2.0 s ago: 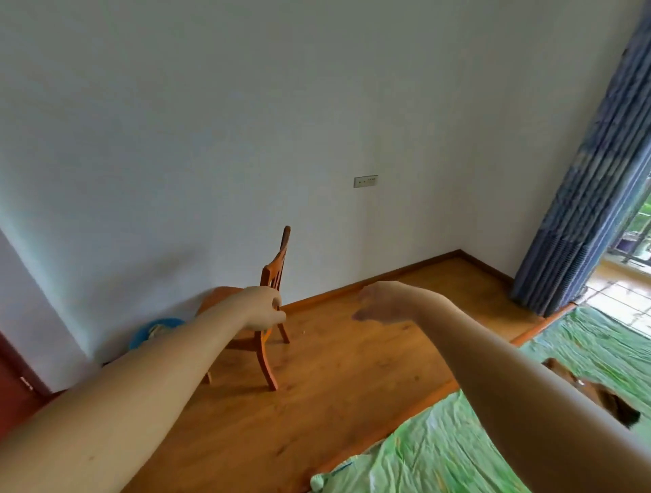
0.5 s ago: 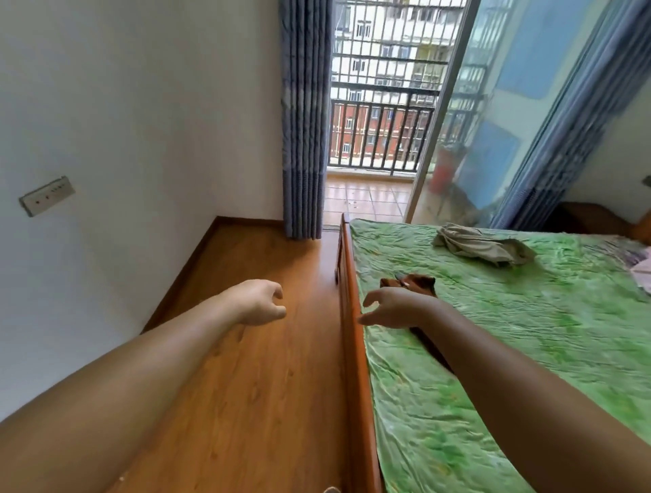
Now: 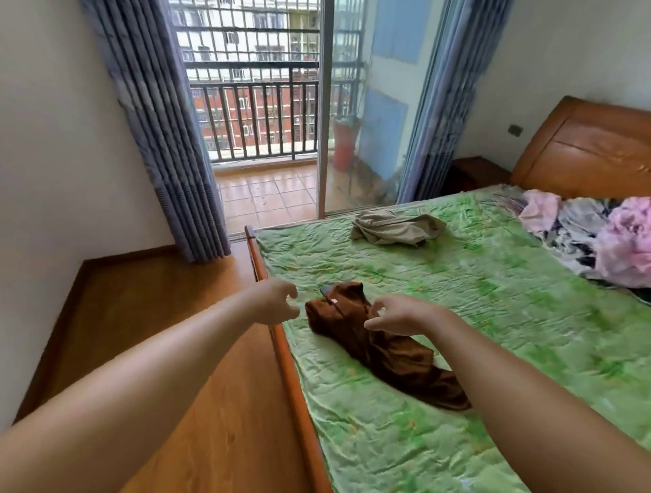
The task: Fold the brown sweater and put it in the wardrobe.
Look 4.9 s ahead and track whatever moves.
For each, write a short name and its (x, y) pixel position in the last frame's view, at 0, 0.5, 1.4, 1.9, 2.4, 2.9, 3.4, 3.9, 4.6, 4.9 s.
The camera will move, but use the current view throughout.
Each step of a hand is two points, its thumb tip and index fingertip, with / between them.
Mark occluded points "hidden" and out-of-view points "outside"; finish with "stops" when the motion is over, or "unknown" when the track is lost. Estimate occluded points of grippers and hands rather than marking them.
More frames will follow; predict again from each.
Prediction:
brown sweater with grey trim: (378, 350) (378, 350) (383, 333) (376, 326) (392, 276) (428, 227) (445, 215) (431, 219) (442, 227) (438, 230)
left hand: (301, 309)/(297, 294) (348, 266)/(350, 260) (366, 310)/(386, 311) (372, 307)/(369, 306) (407, 244)/(410, 247) (428, 197)/(437, 192) (467, 167)/(459, 160) (505, 171)/(496, 164) (474, 177)/(479, 176) (465, 191)/(459, 188)
right hand: (365, 325)/(374, 318) (397, 292)/(409, 291) (391, 360)/(398, 349) (396, 338)/(395, 339) (422, 282)/(431, 287) (493, 210)/(499, 218) (544, 186)/(545, 194) (501, 188)/(496, 180) (503, 219)/(506, 213) (533, 199)/(521, 196)

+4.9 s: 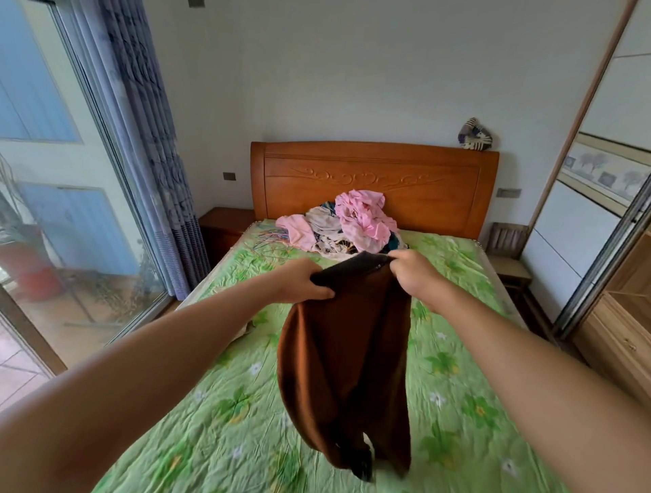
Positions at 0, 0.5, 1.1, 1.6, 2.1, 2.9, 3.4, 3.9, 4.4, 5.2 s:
brown sweater with grey trim: (348, 358) (365, 352) (357, 306) (353, 341) (360, 337) (328, 354) (322, 407) (345, 345) (364, 218) (353, 403)
left hand: (331, 293)/(319, 292) (301, 324)/(289, 319) (311, 213)/(308, 218) (273, 258)/(272, 248) (254, 244)/(269, 234) (226, 235)/(237, 230) (251, 300)/(247, 303) (289, 248)/(281, 254) (299, 176)/(295, 182) (287, 487)/(294, 491)
right hand: (393, 268)/(376, 268) (428, 237)/(407, 239) (492, 210)/(475, 217) (467, 234)/(458, 228) (459, 248)/(464, 247) (464, 250)/(478, 273) (447, 335)/(455, 336) (441, 270)/(448, 268) (449, 178)/(453, 185) outside

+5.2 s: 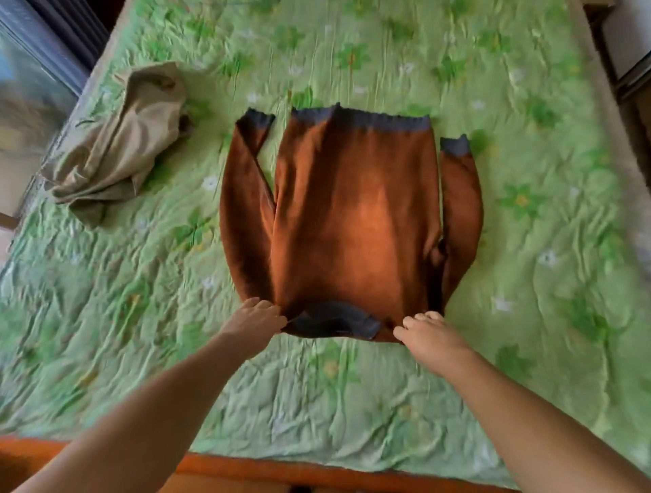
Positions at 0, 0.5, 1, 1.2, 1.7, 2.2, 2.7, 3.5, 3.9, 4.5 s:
brown sweater with grey trim: (352, 219) (352, 248) (354, 267) (351, 266) (350, 268) (352, 247) (349, 260) (340, 260) (359, 267) (361, 268)
left hand: (272, 324)/(283, 323) (279, 367)/(285, 368) (293, 376)/(279, 373) (288, 285)/(286, 283) (283, 206)/(279, 192) (275, 166)/(281, 158) (301, 208)/(295, 188) (432, 332)/(425, 297) (446, 337)/(445, 307) (473, 331)/(479, 323)
right hand: (413, 333)/(401, 331) (413, 372)/(396, 379) (404, 387)/(405, 390) (407, 299)/(403, 288) (418, 210)/(418, 201) (429, 177)/(421, 169) (416, 209)/(430, 189) (497, 274)/(497, 275) (522, 296)/(540, 284) (515, 254)/(515, 254)

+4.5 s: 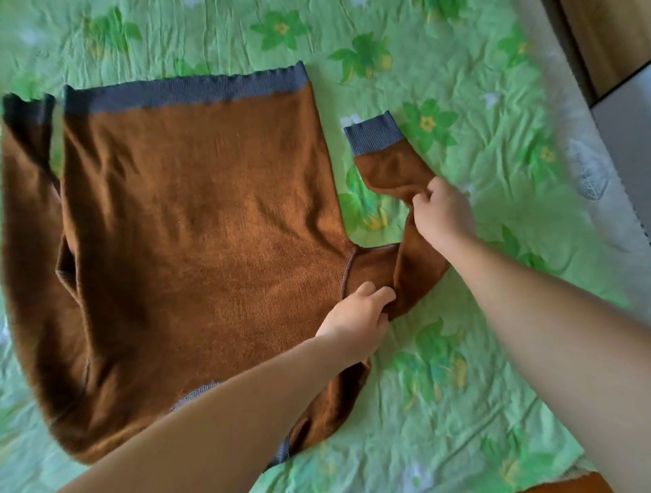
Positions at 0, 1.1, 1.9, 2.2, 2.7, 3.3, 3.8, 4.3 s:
brown sweater with grey trim: (214, 259) (184, 254) (208, 263) (207, 259) (204, 260) (182, 255) (187, 267) (184, 276)
left hand: (381, 311)/(389, 298) (250, 238)/(237, 214) (215, 177)/(220, 157) (198, 129)/(201, 112) (206, 160)/(199, 134) (309, 360)/(296, 330) (316, 375)/(313, 354) (119, 375)/(100, 333)
right hand: (423, 193)/(426, 193) (303, 201)/(311, 207) (266, 160)/(273, 142) (236, 132)/(220, 117) (228, 158)/(231, 129) (317, 263)/(338, 227) (366, 252)/(369, 232) (244, 312)/(235, 283)

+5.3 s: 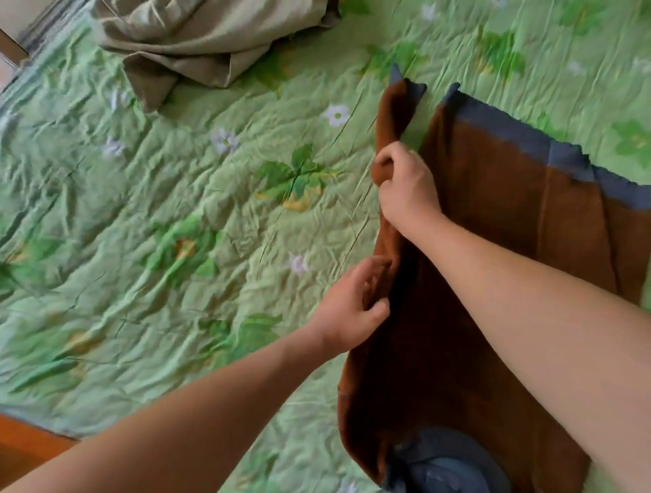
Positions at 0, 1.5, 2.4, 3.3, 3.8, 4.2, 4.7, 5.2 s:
brown sweater with grey trim: (478, 305) (520, 301) (521, 313) (505, 324) (505, 321) (497, 314) (495, 320) (510, 353)
left hand: (385, 302)/(389, 259) (518, 165)/(549, 141) (424, 265)/(424, 261) (376, 260)/(372, 261) (368, 270)/(368, 253) (370, 346)/(352, 321) (335, 386)/(333, 376) (319, 418)/(353, 397)
right hand: (395, 184)/(381, 163) (554, 172)/(544, 173) (459, 315)/(446, 319) (364, 393)/(359, 396) (456, 393)/(451, 403) (550, 451)/(569, 444) (553, 486)/(561, 483) outside

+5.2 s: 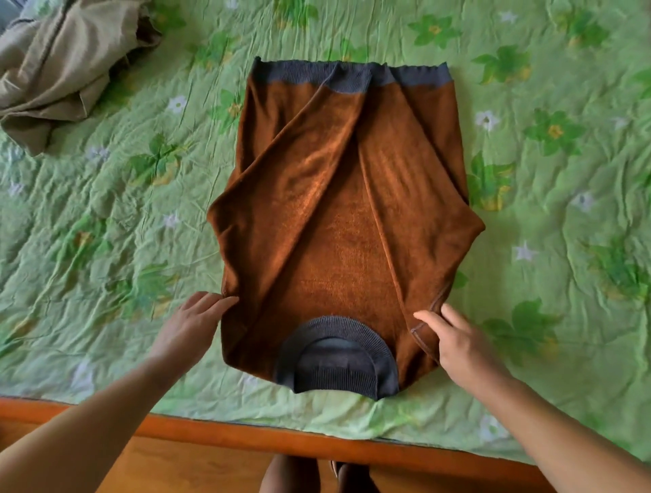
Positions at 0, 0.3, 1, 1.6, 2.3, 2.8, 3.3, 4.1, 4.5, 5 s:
brown sweater with grey trim: (344, 224) (342, 202) (345, 157) (342, 260) (340, 253) (338, 229) (340, 231) (311, 235) (358, 211) (404, 225)
left hand: (210, 325)/(233, 301) (214, 254)/(226, 243) (247, 225)/(258, 203) (250, 347)/(256, 318) (233, 210)/(240, 212) (277, 173)/(273, 147) (293, 218)/(288, 189) (230, 277)/(222, 264) (337, 259)/(324, 247) (486, 282)/(455, 272)
right hand: (453, 340)/(420, 317) (472, 282)/(453, 259) (440, 244)/(421, 224) (420, 352)/(415, 338) (444, 225)/(457, 221) (392, 187)/(407, 159) (348, 216)/(356, 183) (245, 179)/(229, 182) (346, 146)/(329, 152) (472, 185)/(446, 183)

